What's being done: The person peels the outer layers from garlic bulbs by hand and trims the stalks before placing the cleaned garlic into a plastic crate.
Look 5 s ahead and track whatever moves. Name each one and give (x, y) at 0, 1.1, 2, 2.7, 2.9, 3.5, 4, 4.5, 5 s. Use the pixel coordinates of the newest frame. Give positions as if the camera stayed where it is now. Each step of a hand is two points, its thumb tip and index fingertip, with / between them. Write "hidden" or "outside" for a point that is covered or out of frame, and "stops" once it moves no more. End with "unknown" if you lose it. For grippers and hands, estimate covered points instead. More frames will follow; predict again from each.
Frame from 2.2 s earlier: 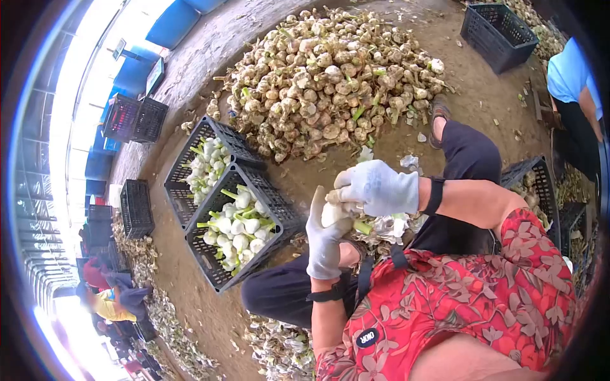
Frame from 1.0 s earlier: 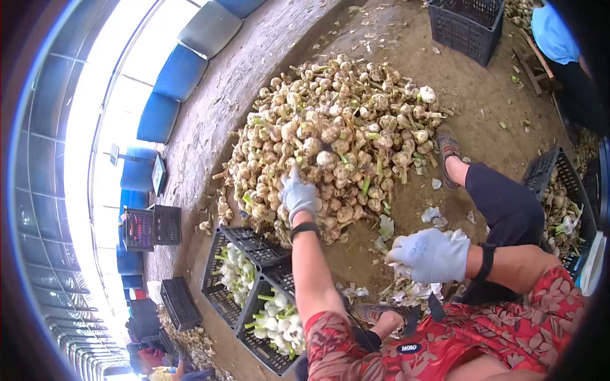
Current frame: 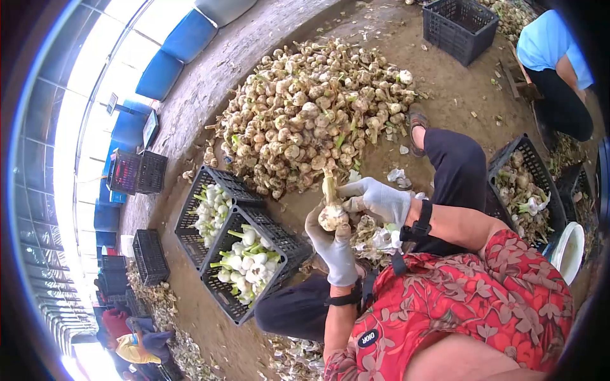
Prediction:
garlic bulb with long pale stalk: (333, 216) (329, 237) (346, 247) (339, 236) (335, 226) (337, 238) (345, 241) (344, 252) (340, 245)
left hand: (344, 224)/(319, 208) (306, 241)/(332, 228) (324, 237)/(349, 233) (327, 238)/(330, 227) (330, 243)/(317, 225) (348, 243)/(321, 227) (355, 244)/(335, 226) (349, 258)/(329, 232) (347, 249)/(331, 234)
right hand: (340, 205)/(330, 203) (344, 232)/(335, 223) (358, 221)/(358, 223) (347, 237)/(340, 228) (345, 222)/(338, 213) (353, 225)/(348, 216) (362, 236)/(358, 231) (357, 231)/(355, 228) (357, 243)/(360, 237)

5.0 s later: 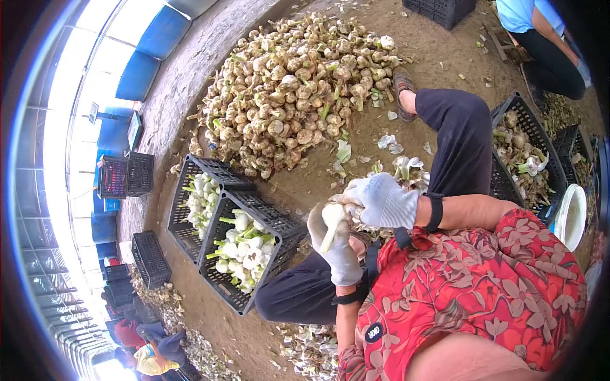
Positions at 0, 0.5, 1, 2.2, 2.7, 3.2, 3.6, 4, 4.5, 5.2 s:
garlic bulb with long pale stalk: (334, 216) (334, 219) (337, 219) (333, 218) (321, 223) (331, 221) (310, 224) (324, 220) (315, 221) (315, 222)
left hand: (341, 219)/(322, 204) (338, 230)/(322, 201) (344, 231)/(316, 201) (337, 221)/(308, 204) (326, 228)/(300, 212) (336, 225)/(312, 208) (316, 229)/(312, 214) (331, 229)/(312, 207) (323, 242)/(293, 205) (301, 231)/(299, 215)
right hand: (352, 212)/(354, 205) (346, 186)/(343, 187) (340, 208)/(341, 210) (344, 206)/(339, 199) (342, 212)/(332, 203) (342, 212)/(338, 205) (346, 207)/(343, 205) (340, 207)/(333, 200) (344, 191)/(344, 180) (323, 211)/(321, 204)

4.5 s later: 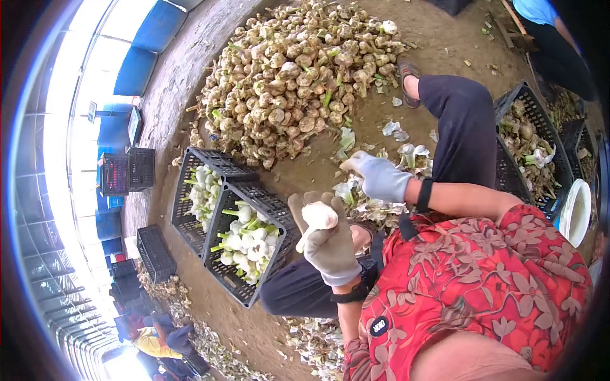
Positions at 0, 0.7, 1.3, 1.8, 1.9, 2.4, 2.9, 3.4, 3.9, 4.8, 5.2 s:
garlic bulb with long pale stalk: (318, 216) (319, 216) (311, 215) (316, 210) (295, 211) hidden hidden hidden hidden hidden hidden
garlic bulb with yellow-green stalk: hidden hidden hidden hidden hidden hidden (269, 125) (292, 223) (313, 212) (326, 198) (347, 202)
left hand: (327, 238)/(296, 200) (305, 226)/(302, 208) (311, 218)/(303, 204) (303, 215)/(302, 203) (282, 212)/(284, 201) (255, 126)/(241, 118) (275, 117)/(272, 114) (297, 227)/(282, 207) (336, 218)/(294, 208) (297, 196)/(321, 182) (321, 184)/(346, 186)
right hand: (349, 183)/(349, 170) (327, 205)/(325, 198) (329, 206)/(325, 201) (331, 187)/(337, 183) (345, 173)/(351, 166) (318, 102)/(312, 101) (313, 115)/(309, 94) (281, 212)/(284, 213) (314, 211)/(302, 213) (354, 216)/(342, 203) (368, 212)/(360, 215)

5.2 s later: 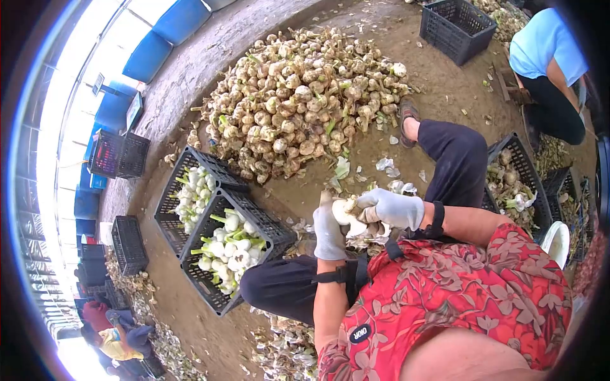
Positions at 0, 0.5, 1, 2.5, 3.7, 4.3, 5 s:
garlic bulb with yellow-green stalk: (344, 211) (359, 228) (346, 208) hidden hidden hidden hidden
large garlic bulb with thick green stalk: hidden hidden hidden (259, 146) (284, 151) (257, 185) (263, 181)
left hand: (322, 194)/(343, 200) (344, 212)/(362, 211) (328, 190)/(348, 194) (272, 160)/(240, 144) (283, 158)/(273, 152) (233, 180)/(261, 168) (247, 180)/(265, 167)
right hand: (363, 220)/(355, 222) (367, 168)/(359, 170) (351, 227)/(333, 215) (263, 120)/(264, 126) (301, 152)/(296, 150) (331, 176)/(327, 160) (277, 176)/(274, 169)

